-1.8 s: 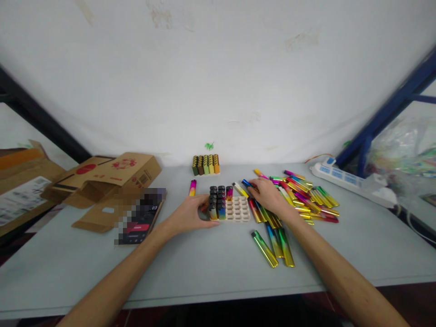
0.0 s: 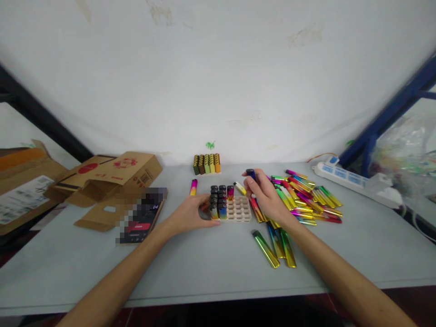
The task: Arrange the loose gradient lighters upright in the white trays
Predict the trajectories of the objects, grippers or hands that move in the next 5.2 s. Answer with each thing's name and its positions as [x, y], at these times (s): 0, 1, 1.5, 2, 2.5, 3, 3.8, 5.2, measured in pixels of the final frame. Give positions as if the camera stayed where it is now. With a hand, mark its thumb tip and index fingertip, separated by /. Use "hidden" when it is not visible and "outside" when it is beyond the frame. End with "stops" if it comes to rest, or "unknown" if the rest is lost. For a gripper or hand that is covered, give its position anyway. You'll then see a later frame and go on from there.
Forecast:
white-yellow gradient lighter: [240, 188] [240, 188] [240, 188] [241, 185] [249, 175] [255, 182] [240, 184] [229, 198]

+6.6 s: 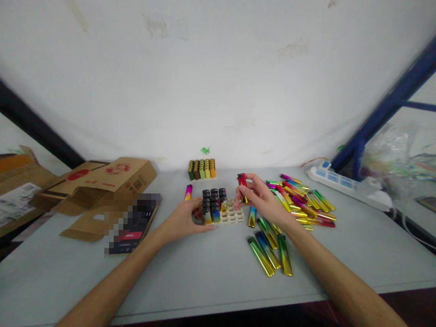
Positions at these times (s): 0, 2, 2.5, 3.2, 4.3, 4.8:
red-gold gradient lighter: [243, 188] [247, 184] [230, 204] [227, 209] stops
right hand: [240, 188]/[239, 184] [240, 185]/[241, 190] [228, 204]/[228, 203] [226, 213]/[230, 208] [247, 205]/[252, 196] [248, 208]/[245, 204]

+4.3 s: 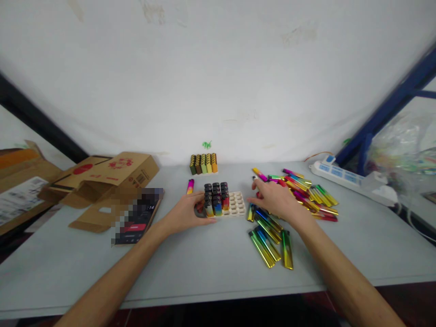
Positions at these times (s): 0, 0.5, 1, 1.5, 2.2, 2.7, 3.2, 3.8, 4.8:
blue-gold gradient lighter: [251, 213] [254, 208] [252, 207] [253, 190] [260, 186] [259, 184] [239, 190] [228, 205] [226, 206]
right hand: [249, 199]/[254, 190] [249, 202]/[247, 198] [246, 201]/[247, 191] [241, 182]/[244, 189] [246, 182]/[258, 195] [244, 180]/[251, 188] [236, 187]/[230, 183] [227, 206]/[230, 198] [239, 194]/[239, 182]

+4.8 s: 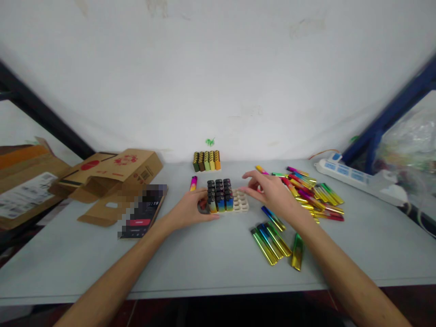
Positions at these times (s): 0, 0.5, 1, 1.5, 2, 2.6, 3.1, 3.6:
red-gold gradient lighter: hidden [257, 189] [257, 173] [257, 183] [256, 182] [242, 183] [235, 188] [235, 187]
right hand: [242, 191]/[242, 179] [253, 192]/[256, 190] [250, 171]/[249, 181] [254, 175]/[257, 191] [252, 174]/[255, 189] [239, 181]/[238, 180] [235, 187]/[233, 182] [240, 220]/[234, 183]

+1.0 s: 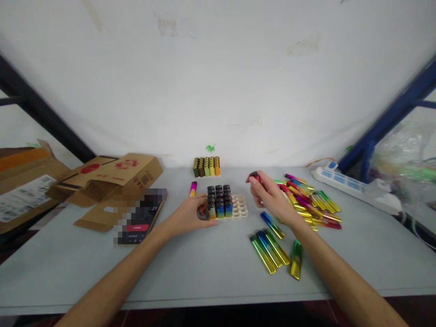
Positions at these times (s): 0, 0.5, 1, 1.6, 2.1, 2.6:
red-gold gradient lighter: [257, 180] [257, 190] [255, 189] [241, 190] [235, 194] [235, 193]
right hand: [250, 179]/[249, 187] [254, 182]/[257, 198] [252, 181]/[255, 196] [240, 188]/[238, 186] [235, 194]/[233, 189] [239, 227]/[234, 189]

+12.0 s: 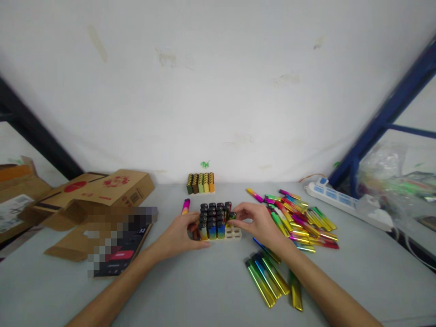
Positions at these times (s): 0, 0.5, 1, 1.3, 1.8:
right hand: [228, 221]/[232, 217] [232, 217]/[236, 214] [254, 200]/[250, 199] [244, 200]/[244, 196] [245, 197]/[244, 196]

